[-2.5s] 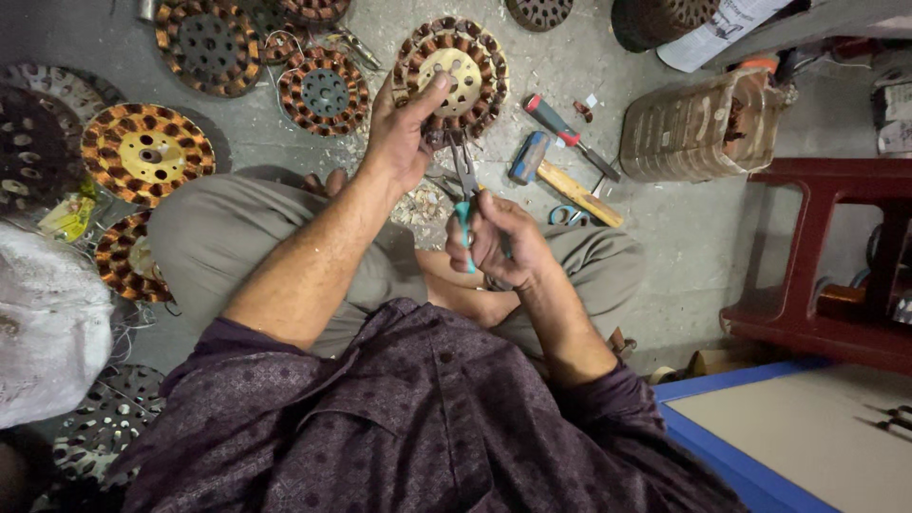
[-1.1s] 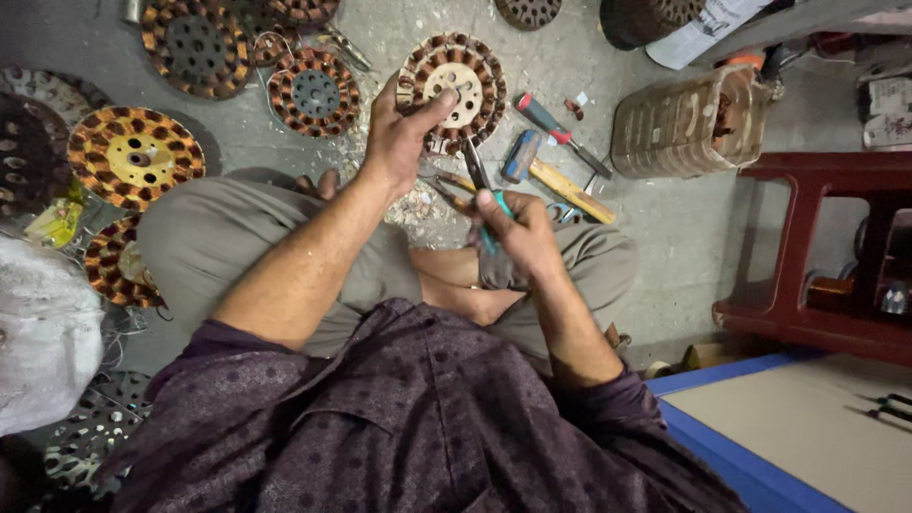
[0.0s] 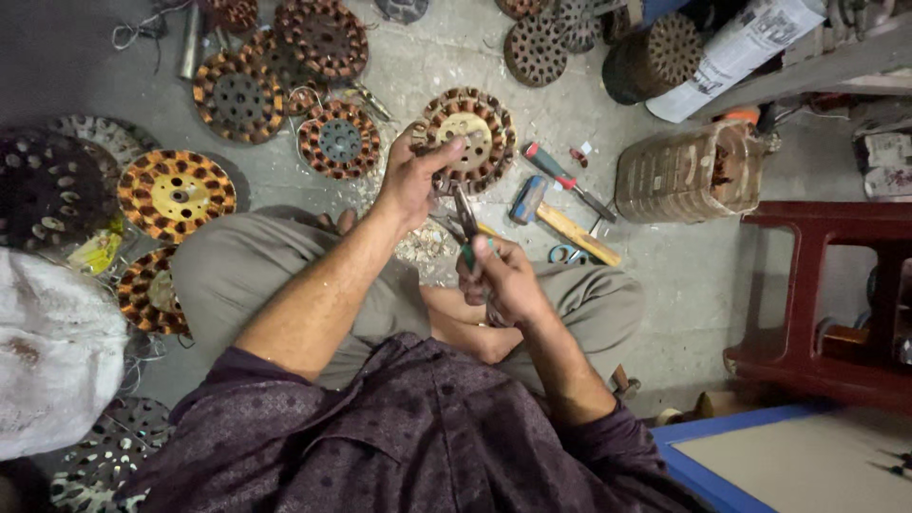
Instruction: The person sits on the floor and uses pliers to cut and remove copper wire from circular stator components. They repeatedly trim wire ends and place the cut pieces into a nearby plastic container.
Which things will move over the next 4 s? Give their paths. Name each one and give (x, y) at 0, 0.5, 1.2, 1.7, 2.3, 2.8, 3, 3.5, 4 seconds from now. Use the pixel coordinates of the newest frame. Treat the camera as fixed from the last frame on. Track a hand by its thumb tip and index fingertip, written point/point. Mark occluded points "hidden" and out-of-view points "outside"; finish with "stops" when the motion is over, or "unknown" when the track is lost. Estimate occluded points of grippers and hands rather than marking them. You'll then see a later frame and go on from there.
brass-centered stator with dark copper coils: (463, 140) (459, 128) (450, 129) (465, 142) (453, 127) (460, 131) (455, 132) (441, 129) (454, 134)
teal-handled needle-nose pliers: (472, 239) (454, 225) (490, 232) (484, 246) (474, 249) (475, 233) (473, 234) (479, 248) (500, 231)
left hand: (458, 144)/(453, 121) (450, 137)/(442, 115) (449, 134)/(427, 108) (460, 147)/(447, 117) (447, 135)/(422, 108) (453, 141)/(437, 115) (453, 140)/(438, 110) (438, 135)/(400, 121) (452, 141)/(423, 113)
right hand: (481, 236)/(477, 271) (451, 238)/(442, 252) (484, 236)/(475, 244) (506, 233)/(500, 277) (497, 263)/(463, 280) (501, 226)/(483, 270) (474, 240)/(473, 269) (469, 259)/(455, 254) (494, 238)/(486, 247)

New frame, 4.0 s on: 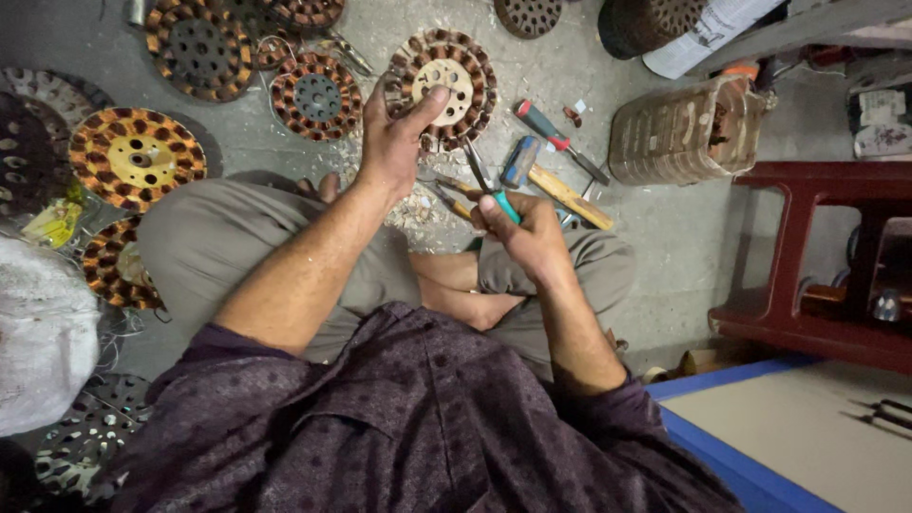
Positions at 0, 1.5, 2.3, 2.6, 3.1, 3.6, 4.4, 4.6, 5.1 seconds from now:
brass-centered stator with dark copper coils: (440, 90) (447, 98) (436, 85) (456, 98) (456, 104) (461, 120) (461, 133) (454, 120) (444, 107)
teal-handled needle-nose pliers: (490, 195) (466, 204) (484, 199) (486, 199) (481, 197) (483, 216) (478, 226) (480, 223) (467, 223)
left hand: (438, 98)/(407, 67) (445, 101)/(435, 77) (433, 90)/(403, 64) (452, 104)/(424, 70) (453, 117)/(443, 87) (459, 131)/(452, 94) (458, 141)/(455, 103) (457, 120)/(443, 92) (443, 110)/(425, 90)
right hand: (484, 203)/(475, 212) (465, 212)/(462, 240) (476, 208)/(464, 209) (480, 203)/(471, 220) (487, 194)/(481, 228) (492, 208)/(485, 257) (490, 227)/(489, 264) (481, 229)/(471, 252) (487, 222)/(464, 245)

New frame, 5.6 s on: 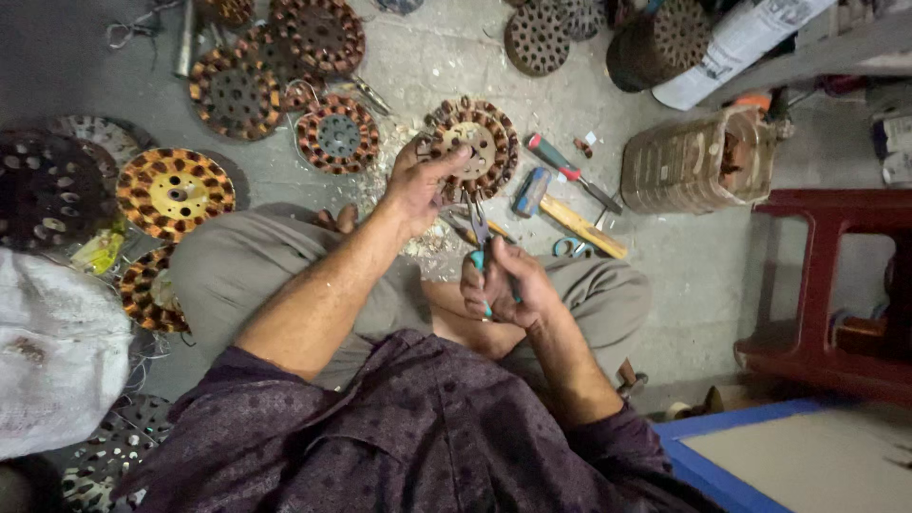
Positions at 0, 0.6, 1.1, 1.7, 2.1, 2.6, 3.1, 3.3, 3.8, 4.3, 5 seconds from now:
brass-centered stator with dark copper coils: (469, 148) (458, 136) (448, 134) (454, 138) (467, 149) (476, 166) (456, 137) (453, 135) (461, 139) (469, 129) (450, 134)
teal-handled needle-nose pliers: (482, 244) (456, 232) (493, 237) (496, 230) (487, 234) (496, 249) (480, 248) (473, 242) (474, 232) (465, 221) (496, 233)
left hand: (467, 151)/(448, 132) (456, 143)/(440, 124) (451, 139)/(445, 129) (456, 141)/(449, 124) (463, 154)/(463, 147) (474, 169)/(476, 145) (455, 140)/(442, 129) (450, 136)/(438, 127) (457, 140)/(443, 135) (461, 146)/(455, 135) (449, 140)/(426, 126)
right hand: (505, 238)/(489, 271) (455, 244)/(439, 258) (488, 248)/(476, 243) (490, 240)/(479, 241) (500, 238)/(493, 269) (519, 247)/(509, 288) (488, 258)/(467, 264) (491, 250)/(468, 265) (496, 226)/(474, 263) (471, 229)/(466, 253) (492, 245)/(480, 243)

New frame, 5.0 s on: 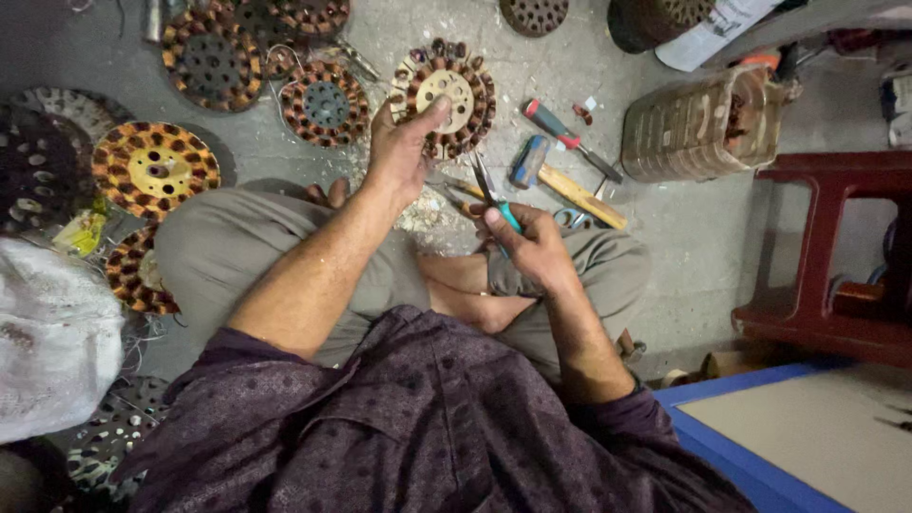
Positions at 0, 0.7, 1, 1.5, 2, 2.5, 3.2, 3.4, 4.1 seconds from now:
brass-centered stator with dark copper coils: (443, 101) (462, 116) (475, 121) (444, 97) (456, 106) (446, 98) (449, 100) (459, 105) (452, 101)
teal-handled needle-nose pliers: (493, 205) (488, 200) (489, 218) (466, 212) (470, 200) (448, 205) (495, 198) (489, 204) (473, 216)
left hand: (442, 108)/(418, 93) (460, 123)/(462, 106) (464, 127)/(469, 105) (440, 104)/(426, 88) (453, 113)/(438, 99) (448, 108)/(415, 102) (447, 108)/(416, 86) (457, 115)/(432, 91) (446, 111)/(404, 100)
right hand: (488, 217)/(476, 216) (496, 205)/(494, 237) (516, 214)/(506, 256) (484, 217)/(459, 237) (483, 200)/(484, 237) (448, 215)/(436, 228) (489, 204)/(477, 208) (501, 200)/(496, 235) (492, 217)/(467, 239)

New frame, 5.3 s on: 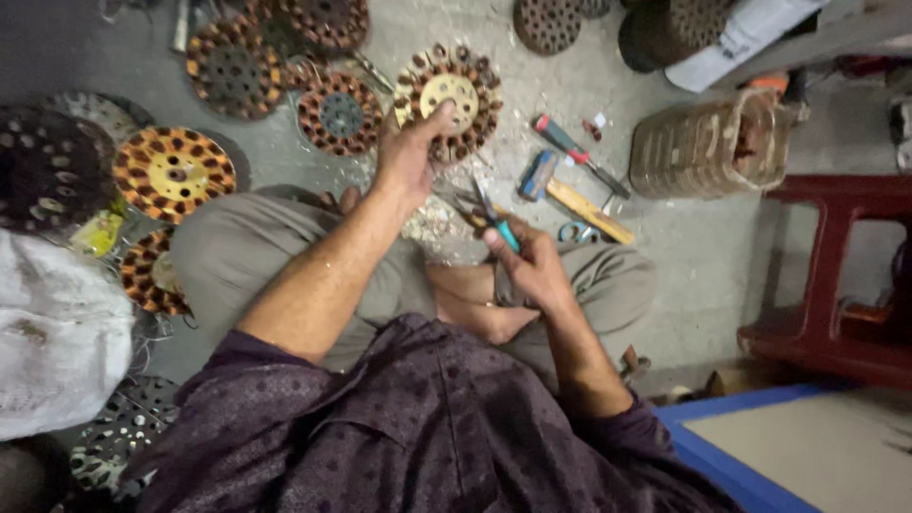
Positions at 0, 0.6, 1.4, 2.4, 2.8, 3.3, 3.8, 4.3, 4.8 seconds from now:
brass-centered stator with dark copper coils: (447, 103) (468, 117) (466, 112) (457, 109) (471, 121) (464, 112) (466, 118) stops
left hand: (448, 111)/(432, 93) (468, 122)/(456, 99) (462, 126)/(436, 106) (458, 113)/(441, 89) (473, 126)/(465, 105) (461, 118)/(457, 102) (462, 123)/(431, 102) (467, 125)/(461, 102) (466, 126)/(430, 101)
right hand: (486, 236)/(485, 239) (501, 218)/(503, 236) (505, 221)/(483, 244) (497, 234)/(484, 232) (512, 217)/(511, 253) (504, 240)/(474, 256) (485, 230)/(490, 258) (526, 223)/(497, 253) (505, 230)/(504, 259)

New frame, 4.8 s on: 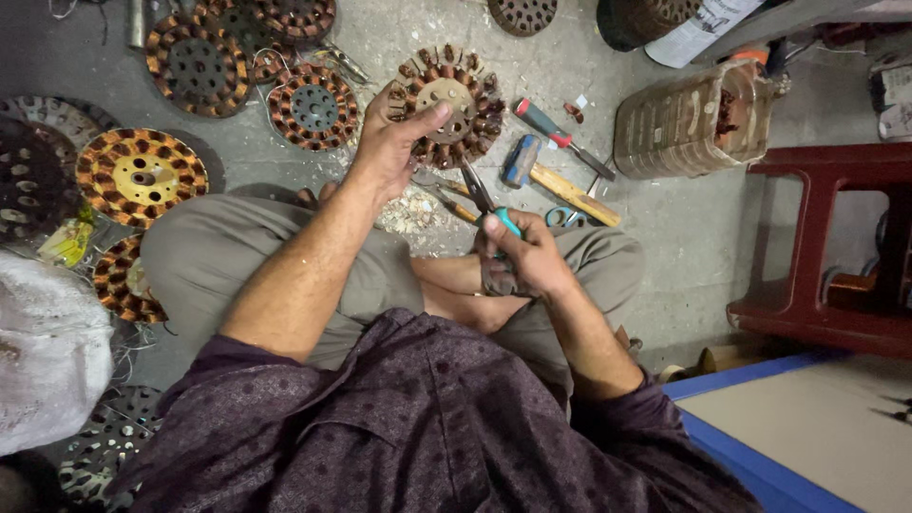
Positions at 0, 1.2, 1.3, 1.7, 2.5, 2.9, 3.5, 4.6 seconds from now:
brass-centered stator with dark copper coils: (445, 110) (454, 113) (464, 136) (440, 103) (457, 117) (443, 108) (451, 112) (452, 98)
teal-handled needle-nose pliers: (490, 212) (504, 204) (498, 198) (498, 231) (491, 217) (484, 214) (488, 217) (518, 173)
left hand: (445, 113)/(408, 89) (458, 126)/(453, 99) (467, 136)/(465, 110) (443, 111)/(423, 85) (459, 125)/(454, 86) (444, 113)/(429, 78) (453, 118)/(441, 74) (440, 105)/(441, 73)
right hand: (489, 218)/(491, 248) (499, 213)/(489, 216) (493, 211)/(483, 223) (503, 243)/(479, 249) (510, 213)/(493, 239) (489, 225)/(476, 245) (509, 205)/(489, 239) (513, 187)/(524, 180)

